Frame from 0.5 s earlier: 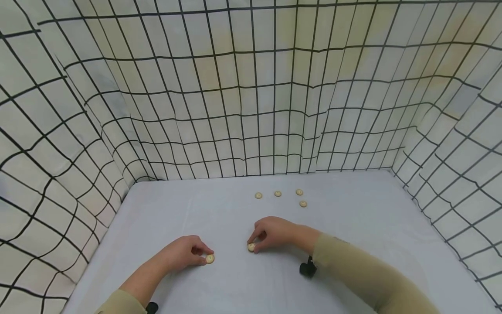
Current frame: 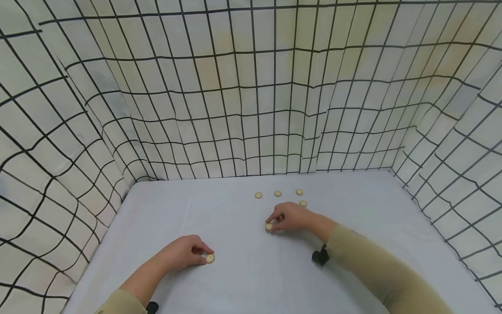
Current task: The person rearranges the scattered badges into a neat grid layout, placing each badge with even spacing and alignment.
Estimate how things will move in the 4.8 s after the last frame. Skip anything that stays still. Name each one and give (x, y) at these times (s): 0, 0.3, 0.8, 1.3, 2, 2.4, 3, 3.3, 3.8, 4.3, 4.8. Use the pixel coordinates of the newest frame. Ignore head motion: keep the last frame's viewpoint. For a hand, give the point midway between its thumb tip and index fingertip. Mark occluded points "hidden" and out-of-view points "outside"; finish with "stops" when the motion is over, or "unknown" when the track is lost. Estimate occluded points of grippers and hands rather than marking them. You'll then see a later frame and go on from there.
round cream badge: (269, 227) (273, 217) (280, 208) stops
right hand: (259, 227) (263, 217) (270, 208) (270, 205) (269, 205) (279, 199) (293, 203) stops

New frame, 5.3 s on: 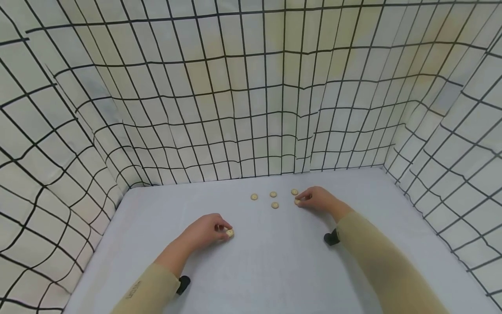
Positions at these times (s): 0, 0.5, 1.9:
round cream badge: (230, 233) (253, 211) (255, 207)
left hand: (221, 233) (243, 211) (245, 205)

